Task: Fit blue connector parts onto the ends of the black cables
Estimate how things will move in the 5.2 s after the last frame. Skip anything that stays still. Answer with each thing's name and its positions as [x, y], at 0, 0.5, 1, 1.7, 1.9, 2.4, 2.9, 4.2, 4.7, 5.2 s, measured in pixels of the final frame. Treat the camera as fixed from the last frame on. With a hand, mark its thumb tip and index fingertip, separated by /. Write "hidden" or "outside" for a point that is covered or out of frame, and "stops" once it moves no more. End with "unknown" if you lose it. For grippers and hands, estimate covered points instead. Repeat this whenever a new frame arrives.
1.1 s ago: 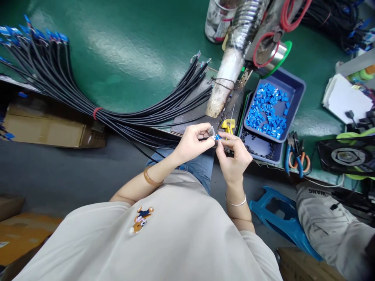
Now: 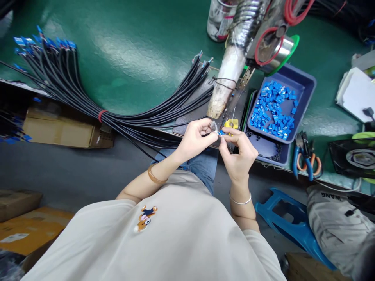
black cable with stripped end: [211, 129] [211, 131] [212, 139] [209, 134] [210, 134] [212, 128] [212, 128] [207, 145] stops
small blue connector: [221, 133] [220, 136] [221, 143] [218, 140] [218, 137] [221, 131] [222, 132] [222, 146] [220, 148] [222, 144]
thin metal pick tool: [233, 118] [234, 119] [230, 125] [228, 128] [230, 124] [231, 120] [234, 119] [227, 136] [234, 132] [239, 131]
left hand: [217, 136]/[214, 135] [216, 138]/[212, 138] [216, 148]/[215, 147] [215, 142]/[211, 143] [217, 139]/[211, 142] [219, 134]/[214, 137] [219, 136]/[213, 137] [216, 151]/[209, 156] [216, 153]/[210, 159] [214, 150]/[212, 153]
right hand: [223, 139]/[222, 141] [222, 142]/[220, 144] [225, 142]/[226, 143] [222, 146]/[221, 146] [221, 143]/[220, 143] [221, 139]/[221, 140] [222, 141]/[222, 143] [223, 151]/[223, 149] [219, 149]/[218, 149] [220, 149]/[219, 152]

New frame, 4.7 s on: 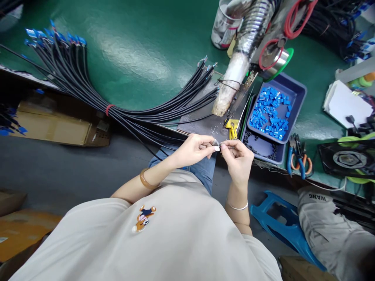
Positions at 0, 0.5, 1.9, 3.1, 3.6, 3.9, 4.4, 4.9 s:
black cable with stripped end: [213, 144] [212, 143] [216, 128] [216, 127] [215, 127] [215, 133] [213, 134] [215, 129]
small blue connector: [223, 144] [224, 141] [224, 131] [225, 130] [222, 130] [226, 136] [223, 137] [224, 133]
thin metal pick tool: [236, 130] [241, 128] [246, 114] [244, 116] [245, 119] [241, 124] [232, 130] [243, 122]
left hand: [219, 149]/[213, 155] [217, 146]/[215, 149] [223, 133]/[216, 137] [222, 132]/[217, 135] [221, 134]/[215, 136] [220, 139]/[213, 143] [225, 139]/[214, 144] [221, 133]/[214, 138]
right hand: [221, 145]/[220, 146] [222, 146]/[221, 148] [225, 140]/[226, 142] [225, 138]/[226, 141] [224, 140]/[223, 144] [231, 140]/[229, 140] [223, 145]/[219, 140] [224, 139]/[224, 140]

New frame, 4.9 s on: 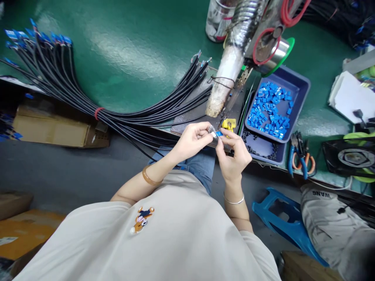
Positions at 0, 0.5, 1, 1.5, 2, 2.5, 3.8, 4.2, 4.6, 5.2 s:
black cable with stripped end: [210, 130] [210, 128] [211, 134] [212, 130] [212, 135] [198, 152] [202, 133] [209, 138] [210, 142] [204, 138]
thin metal pick tool: [239, 123] [241, 119] [242, 116] [240, 115] [238, 121] [286, 157] [238, 130] [231, 122] [231, 122] [229, 131]
left hand: [216, 135]/[209, 140] [216, 133]/[209, 137] [219, 137]/[213, 144] [217, 133]/[210, 138] [216, 138]/[212, 144] [205, 154]/[205, 155] [212, 141]/[207, 139] [220, 146]/[213, 147] [221, 148]/[206, 158] [214, 143]/[207, 146]
right hand: [219, 141]/[219, 142] [220, 140]/[219, 141] [222, 142]/[221, 144] [220, 138]/[218, 139] [222, 141]/[221, 144] [315, 175]/[289, 163] [237, 148]/[236, 142] [219, 143]/[217, 139] [217, 144]/[215, 144] [212, 145]/[210, 144]

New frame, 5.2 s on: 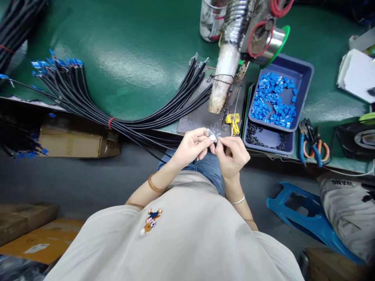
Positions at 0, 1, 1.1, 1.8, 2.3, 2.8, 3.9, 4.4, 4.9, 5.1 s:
black cable with stripped end: [210, 135] [214, 140] [214, 137] [213, 134] [214, 138] [214, 137] [214, 139] [220, 144] [214, 141] [214, 141]
thin metal pick tool: [233, 125] [234, 119] [234, 119] [237, 120] [238, 123] [239, 126] [235, 120] [241, 125] [237, 128] [235, 129]
left hand: [219, 138]/[213, 142] [221, 145]/[218, 145] [221, 146]/[216, 143] [222, 143]/[219, 141] [223, 146]/[216, 148] [223, 142]/[217, 145] [219, 143]/[220, 145] [215, 144]/[226, 144] [218, 148]/[215, 151] [220, 147]/[213, 148]
right hand: [218, 140]/[215, 140] [225, 140]/[223, 141] [223, 141]/[223, 141] [232, 140]/[230, 140] [222, 142]/[223, 146] [226, 146]/[224, 146] [224, 142]/[223, 145] [224, 142]/[224, 147] [225, 147]/[222, 150] [225, 147]/[223, 148]

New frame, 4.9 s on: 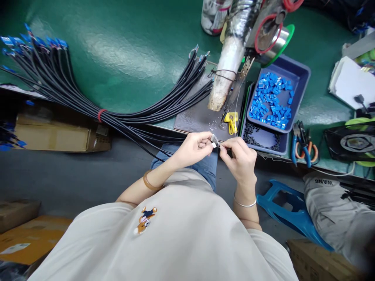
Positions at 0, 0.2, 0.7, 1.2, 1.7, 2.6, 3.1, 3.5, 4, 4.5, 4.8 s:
black cable with stripped end: [213, 140] [212, 139] [212, 136] [211, 137] [210, 135] [218, 156] [200, 128] [212, 140] [208, 128] [212, 128] [213, 126]
small blue connector: hidden hidden hidden hidden hidden hidden hidden hidden [257, 120] [223, 130] [221, 128]
thin metal pick tool: [236, 127] [234, 128] [233, 123] [235, 132] [237, 123] [253, 134] [254, 120] [255, 109] [256, 97] [237, 114] [236, 112]
left hand: [216, 147]/[213, 150] [219, 146]/[212, 147] [220, 143]/[211, 146] [219, 145]/[212, 145] [221, 144]/[214, 143] [222, 166]/[219, 169] [208, 131]/[204, 133] [220, 148]/[219, 149] [220, 133]/[211, 135] [222, 133]/[216, 136] [224, 129]/[212, 136]
right hand: [223, 146]/[220, 149] [224, 145]/[221, 147] [220, 144]/[220, 145] [220, 147]/[215, 147] [226, 141]/[223, 140] [253, 157]/[255, 153] [270, 109]/[269, 110] [268, 108]/[270, 110] [260, 118]/[264, 123] [228, 139]/[226, 138] [223, 137]/[222, 140]

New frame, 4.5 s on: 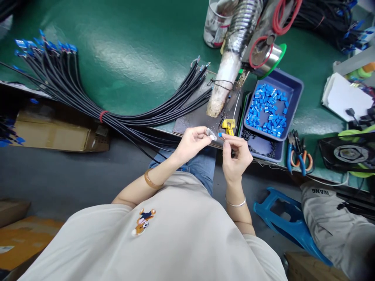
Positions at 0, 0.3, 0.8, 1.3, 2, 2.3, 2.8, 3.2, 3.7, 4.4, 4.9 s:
black cable with stripped end: [209, 133] [210, 131] [211, 127] [210, 128] [208, 133] [207, 134] [208, 132] [209, 131] [209, 132] [210, 140] [209, 143]
small blue connector: [220, 135] [218, 133] [219, 131] [218, 131] [218, 132] [216, 135] [219, 134] [221, 130] [218, 133] [217, 146] [217, 149]
thin metal pick tool: [233, 121] [233, 119] [234, 115] [234, 116] [233, 119] [226, 128] [225, 127] [226, 122] [227, 126] [231, 119] [231, 122]
left hand: [218, 138]/[213, 141] [221, 134]/[209, 140] [221, 131]/[213, 136] [216, 133]/[212, 137] [213, 137]/[210, 141] [211, 138]/[207, 143] [213, 136]/[208, 140] [216, 133]/[210, 137] [214, 135]/[208, 138] [216, 147]/[211, 151] [214, 149]/[211, 153]
right hand: [225, 144]/[222, 143] [220, 142]/[219, 145] [221, 138]/[219, 139] [220, 138]/[218, 139] [219, 139]/[220, 142] [216, 144]/[215, 146] [219, 140]/[218, 143] [220, 136]/[219, 138] [218, 140]/[218, 143] [219, 143]/[222, 146] [218, 145]/[221, 149]

